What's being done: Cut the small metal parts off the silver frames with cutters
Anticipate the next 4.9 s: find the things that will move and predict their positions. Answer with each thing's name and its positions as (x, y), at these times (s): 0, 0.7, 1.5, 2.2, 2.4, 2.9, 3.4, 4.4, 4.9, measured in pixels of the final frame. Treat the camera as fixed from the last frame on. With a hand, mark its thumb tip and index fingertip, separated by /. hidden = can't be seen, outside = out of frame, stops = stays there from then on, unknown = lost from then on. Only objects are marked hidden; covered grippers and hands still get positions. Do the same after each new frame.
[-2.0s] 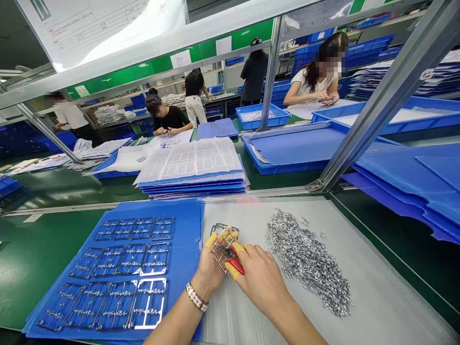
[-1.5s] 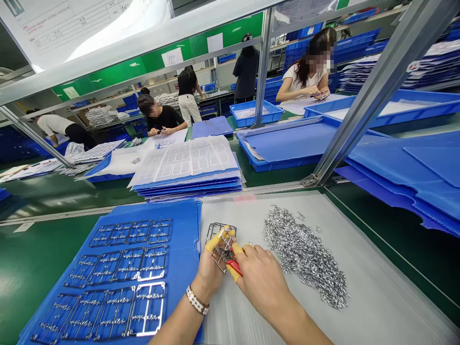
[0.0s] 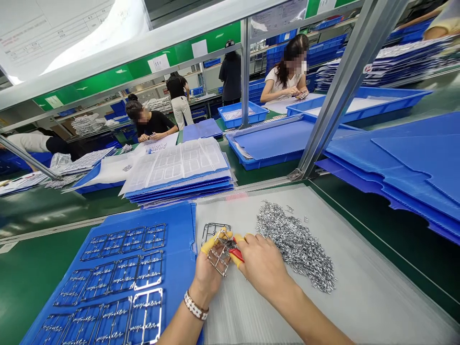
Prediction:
red-handled cutters: (235, 251) (239, 256) (235, 268) (260, 258) (225, 298) (234, 274) (226, 260) (234, 251) (234, 252)
silver parts frame: (219, 254) (221, 251) (219, 250) (239, 254) (227, 259) (215, 256) stops
left hand: (217, 237)/(225, 230) (213, 237)/(223, 230) (211, 235)/(220, 229) (234, 257)/(226, 229) (210, 238)/(224, 234) (197, 233)/(215, 230) (199, 233)/(217, 229) (204, 234)/(219, 230) (203, 234)/(219, 230)
right hand: (239, 251)/(239, 242) (247, 260)/(244, 250) (244, 271)/(236, 257) (247, 256)/(246, 244) (235, 282)/(219, 276) (234, 274)/(226, 257) (226, 261)/(224, 245) (235, 251)/(238, 248) (237, 253)/(240, 250)

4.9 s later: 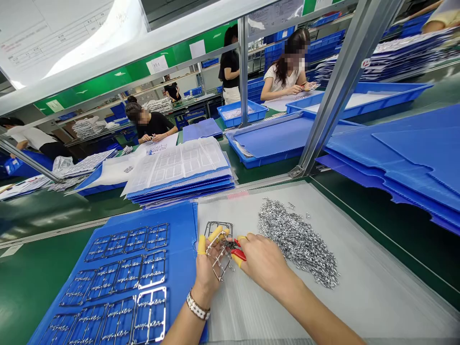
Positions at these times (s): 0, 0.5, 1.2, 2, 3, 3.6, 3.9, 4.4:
red-handled cutters: (236, 250) (241, 258) (239, 257) (232, 267) (247, 260) (256, 261) (259, 265) (255, 269)
silver parts frame: (220, 256) (219, 253) (215, 250) (214, 249) (217, 230) stops
left hand: (205, 232)/(221, 229) (199, 231)/(216, 227) (198, 232)/(215, 226) (198, 233)/(214, 225) (169, 245)/(169, 221) (172, 223)/(166, 205) (157, 251)/(165, 226) (164, 240)/(167, 212)
right hand: (239, 250)/(242, 248) (240, 257)/(243, 251) (242, 259)/(244, 256) (240, 268)/(238, 264) (242, 262)/(234, 244) (254, 264)/(244, 246) (253, 267)/(245, 249) (250, 271)/(242, 256)

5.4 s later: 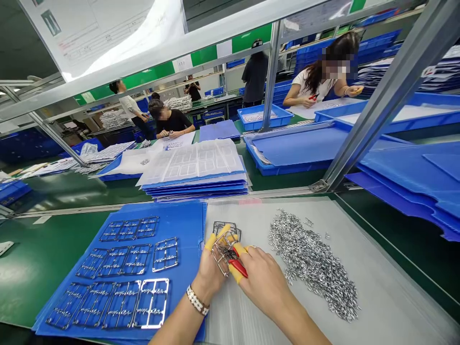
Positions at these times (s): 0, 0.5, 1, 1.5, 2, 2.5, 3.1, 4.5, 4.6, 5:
red-handled cutters: (236, 264) (235, 263) (247, 257) (252, 260) (247, 262) (240, 271) (257, 245) (236, 259) stops
silver parts frame: (224, 254) (227, 253) (229, 258) (227, 256) (228, 253) (225, 250) (236, 247) (227, 253) stops
left hand: (217, 233)/(231, 231) (223, 239)/(230, 229) (222, 237)/(236, 234) (218, 235)/(233, 232) (219, 236)/(233, 233) (215, 232)/(228, 227) (238, 254)/(237, 233) (219, 234)/(229, 226) stops
right hand: (238, 262)/(234, 248) (242, 266)/(237, 255) (248, 257)/(247, 245) (254, 262)/(252, 250) (258, 267)/(254, 259) (246, 272)/(244, 262) (246, 247)/(244, 240) (236, 260)/(237, 253) stops

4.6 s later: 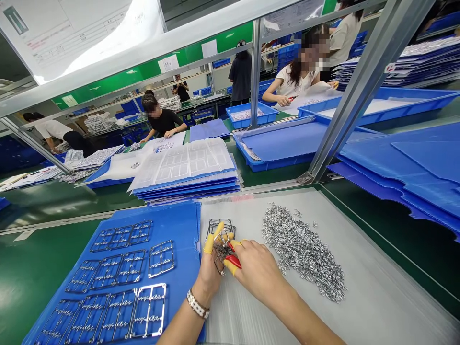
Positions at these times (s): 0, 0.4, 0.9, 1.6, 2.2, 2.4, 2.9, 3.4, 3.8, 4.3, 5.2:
red-handled cutters: (232, 256) (231, 255) (239, 248) (240, 249) (240, 250) (239, 250) (245, 256) (242, 258) (236, 265) (236, 267) (265, 257)
silver parts frame: (223, 251) (222, 252) (222, 254) (225, 254) (226, 254) (224, 254) (224, 253) (224, 255) (223, 250) (223, 250) (223, 235)
left hand: (213, 233)/(223, 224) (212, 232)/(222, 224) (210, 233)/(228, 228) (216, 235)/(229, 230) (217, 237)/(230, 231) (215, 235)/(229, 231) (208, 231)/(228, 230) (211, 232)/(227, 231) (207, 231)/(223, 228) (210, 232)/(224, 228) (231, 240)/(224, 215)
right hand: (231, 257)/(232, 250) (231, 258)/(233, 251) (240, 250)/(243, 244) (240, 250)/(245, 245) (241, 251)/(244, 246) (242, 251)/(243, 245) (248, 257)/(249, 253) (252, 260)/(248, 255) (241, 267)/(241, 261) (239, 267)/(239, 260) (260, 261)/(257, 244)

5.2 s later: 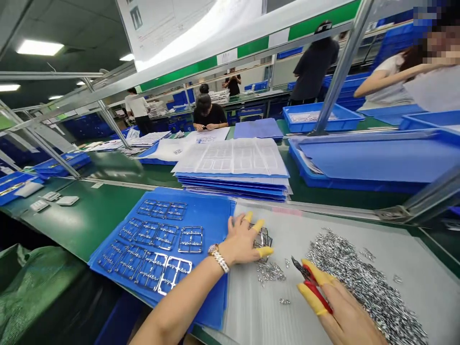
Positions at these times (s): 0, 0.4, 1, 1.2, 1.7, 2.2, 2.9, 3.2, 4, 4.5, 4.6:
red-handled cutters: (311, 285) (298, 282) (282, 278) (271, 272) (267, 269) (280, 266) (280, 266) (289, 277) (284, 278) (273, 283) (272, 283)
silver parts frame: (260, 241) (255, 232) stops
silver parts frame: (191, 240) (192, 241) (257, 251) (260, 257) (258, 255) (260, 258) (261, 260) (260, 258) stops
left hand: (271, 250)/(268, 221) (200, 250)/(207, 221) (242, 225)/(264, 228) (250, 232)/(272, 237) (250, 232)/(267, 235) (250, 233)/(269, 235) (251, 234)/(270, 237) (247, 231)/(267, 236) (244, 229)/(264, 234) stops
right hand: (303, 287)/(300, 266) (295, 282)/(284, 263) (280, 275)/(275, 257) (271, 270)/(269, 256) (268, 269)/(268, 256) (280, 268)/(281, 253) (282, 269)/(283, 256) (292, 279)/(292, 269) (288, 282)/(287, 271) (276, 284)/(277, 273) (275, 285)/(275, 274)

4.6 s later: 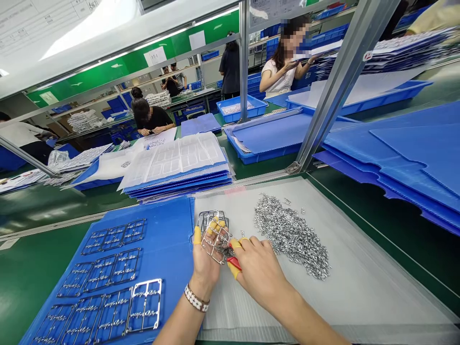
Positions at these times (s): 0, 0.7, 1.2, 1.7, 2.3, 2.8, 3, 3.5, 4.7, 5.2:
red-handled cutters: (232, 259) (240, 229) (216, 273) (225, 249) (233, 241) (232, 242) (238, 247) (237, 249) (235, 259) (259, 252)
silver parts frame: (216, 241) (226, 236) (214, 244) (214, 247) (215, 248) (218, 247) (215, 245) (216, 245) (216, 243) (217, 228)
left hand: (200, 224)/(217, 221) (229, 249)/(220, 222) (202, 223)/(218, 219) (204, 226)/(217, 219) (203, 226)/(222, 223) (207, 228)/(219, 224) (201, 224)/(219, 222) (201, 225)/(219, 222) (204, 227)/(218, 221) (228, 220)/(222, 204)
right hand: (235, 259)/(233, 250) (229, 234)/(229, 227) (221, 271)/(209, 255) (223, 250)/(224, 241) (232, 242)/(234, 235) (236, 243)/(237, 237) (240, 247)/(240, 241) (238, 250)/(240, 244) (242, 261)/(238, 256) (259, 253)/(253, 242)

